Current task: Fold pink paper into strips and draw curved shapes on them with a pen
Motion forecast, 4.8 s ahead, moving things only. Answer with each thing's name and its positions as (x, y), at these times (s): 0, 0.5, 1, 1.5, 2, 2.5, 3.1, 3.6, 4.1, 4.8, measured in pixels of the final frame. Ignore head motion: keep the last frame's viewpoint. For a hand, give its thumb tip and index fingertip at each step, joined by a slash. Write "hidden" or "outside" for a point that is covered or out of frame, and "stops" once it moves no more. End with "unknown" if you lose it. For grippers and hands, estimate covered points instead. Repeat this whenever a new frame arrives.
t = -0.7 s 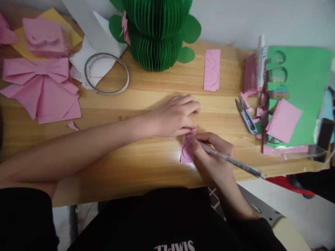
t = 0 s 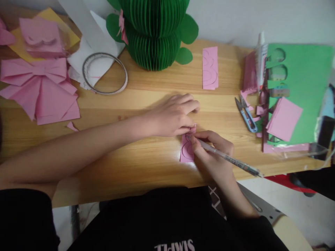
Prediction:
clear-barrelled pen: (227, 158) (227, 157) (230, 160) (231, 161) (236, 170) (202, 176) (202, 179) (208, 179) (228, 173) (219, 170)
left hand: (195, 129)/(187, 128) (195, 129)/(187, 129) (194, 129)/(187, 128) (195, 130)/(188, 128) (194, 130)/(189, 128) (193, 127)/(189, 128) (185, 141)/(193, 139) (183, 151)/(186, 144) (188, 150)/(190, 140) (189, 149)/(192, 140)
right hand: (193, 139)/(190, 138) (192, 140)/(190, 140) (194, 142)/(192, 145) (194, 143)/(193, 145) (220, 157)/(204, 140) (189, 158)/(190, 150) (194, 155)/(190, 148) (196, 153)/(190, 143) (200, 149)/(197, 146) (191, 147)/(190, 146)

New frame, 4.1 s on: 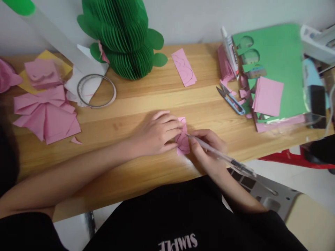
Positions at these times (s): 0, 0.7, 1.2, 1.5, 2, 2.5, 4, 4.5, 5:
clear-barrelled pen: (220, 155) (213, 154) (213, 153) (213, 153) (213, 154) (214, 153) (209, 176) (218, 148) (216, 149)
left hand: (182, 143)/(183, 133) (183, 141)/(184, 132) (183, 142)/(184, 132) (183, 142)/(184, 133) (183, 142)/(182, 134) (179, 134)/(181, 134) (170, 130)/(181, 136) (175, 131)/(183, 135) (177, 132)/(183, 134)
right hand: (191, 138)/(189, 136) (184, 139)/(183, 139) (183, 138)/(184, 138) (182, 139)/(183, 139) (182, 141)/(181, 141) (184, 140)/(183, 139) (184, 157)/(180, 153) (181, 143)/(182, 144) (180, 143)/(182, 142)

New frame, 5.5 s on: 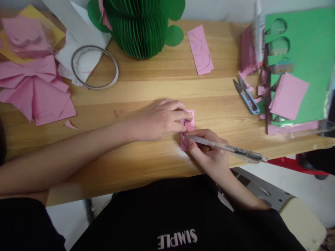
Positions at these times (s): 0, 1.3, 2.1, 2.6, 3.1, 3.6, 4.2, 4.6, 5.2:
clear-barrelled pen: (226, 148) (226, 145) (213, 182) (213, 181) (212, 173) (210, 169) (216, 167) (221, 167) (221, 164)
left hand: (183, 126)/(188, 128) (182, 128)/(188, 130) (175, 124)/(186, 132) (169, 127)/(183, 137) (170, 126)/(186, 136) (174, 126)/(188, 135) (175, 126)/(188, 136) (175, 126)/(188, 137) (173, 125)/(185, 136)
right hand: (185, 140)/(186, 137) (187, 138)/(188, 136) (193, 155)/(187, 151) (192, 155)/(186, 151) (188, 148)/(182, 143) (187, 145)/(181, 140) (187, 147)/(185, 144) (188, 146)/(185, 142) (189, 147)/(186, 146)

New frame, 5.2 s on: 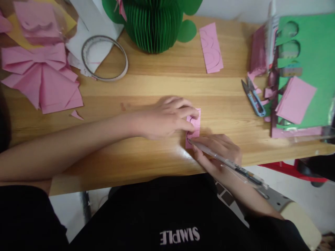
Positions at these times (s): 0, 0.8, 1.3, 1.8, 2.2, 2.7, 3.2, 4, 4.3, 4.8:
clear-barrelled pen: (227, 163) (230, 166) (232, 167) (227, 176) (220, 176) (231, 169) (226, 172) (224, 172) (231, 172) (238, 169)
left hand: (179, 122)/(190, 134) (179, 123)/(192, 133) (176, 124)/(191, 133) (176, 125)/(190, 132) (183, 134)/(187, 136) (184, 140)/(183, 143) (184, 139)/(185, 143) stops
right hand: (195, 145)/(192, 143) (196, 147)/(193, 147) (199, 148)/(195, 150) (201, 154)/(196, 145) (199, 153)/(195, 146) (203, 147)/(199, 141) (199, 154)/(199, 152) (199, 152)/(198, 151) (202, 153)/(201, 152) (206, 152)/(205, 151)

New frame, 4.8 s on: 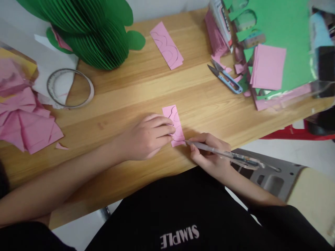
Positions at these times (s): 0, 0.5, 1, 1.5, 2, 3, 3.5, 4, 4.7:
clear-barrelled pen: (224, 153) (225, 152) (222, 154) (231, 149) (229, 148) (221, 145) (223, 143) stops
right hand: (191, 145)/(190, 145) (193, 144)/(192, 144) (189, 146)/(187, 145) (196, 143)/(195, 141) (193, 142)/(194, 140) (187, 140)/(186, 139) (190, 138)/(190, 138) stops

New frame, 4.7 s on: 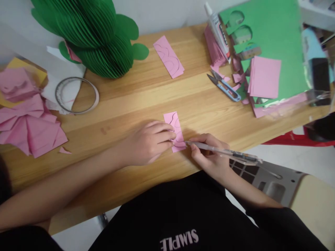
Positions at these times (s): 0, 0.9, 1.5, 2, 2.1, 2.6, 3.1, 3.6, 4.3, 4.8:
clear-barrelled pen: (224, 151) (221, 151) (213, 147) (216, 144) (217, 144) (215, 145) (225, 144) (207, 166) (220, 156) (195, 150)
folded pink paper strip: (175, 131) (175, 131) (175, 131) (175, 131) (175, 131) (175, 131) (175, 131) (175, 131) (175, 131) (172, 149)
wavy pink paper template: (176, 132) (176, 132) (176, 132) (176, 132) (176, 132) (176, 132) (176, 132) (176, 130) (202, 117) (201, 116)
left hand: (169, 144)/(171, 148) (169, 144)/(172, 147) (171, 145)/(175, 145) (170, 144)/(175, 145) (169, 144)/(174, 145) (170, 144)/(175, 145) (170, 146)/(173, 147) (162, 133)/(170, 131) (161, 135)/(168, 132) (170, 176)/(170, 164)
right hand: (190, 145)/(190, 145) (189, 145)/(187, 144) (181, 143)/(180, 141) (184, 137)/(185, 135) (186, 136)/(186, 135) (184, 137)/(185, 135) (192, 138)/(189, 134) (192, 160)/(185, 146) (205, 151)/(204, 134) (183, 153)/(174, 137)

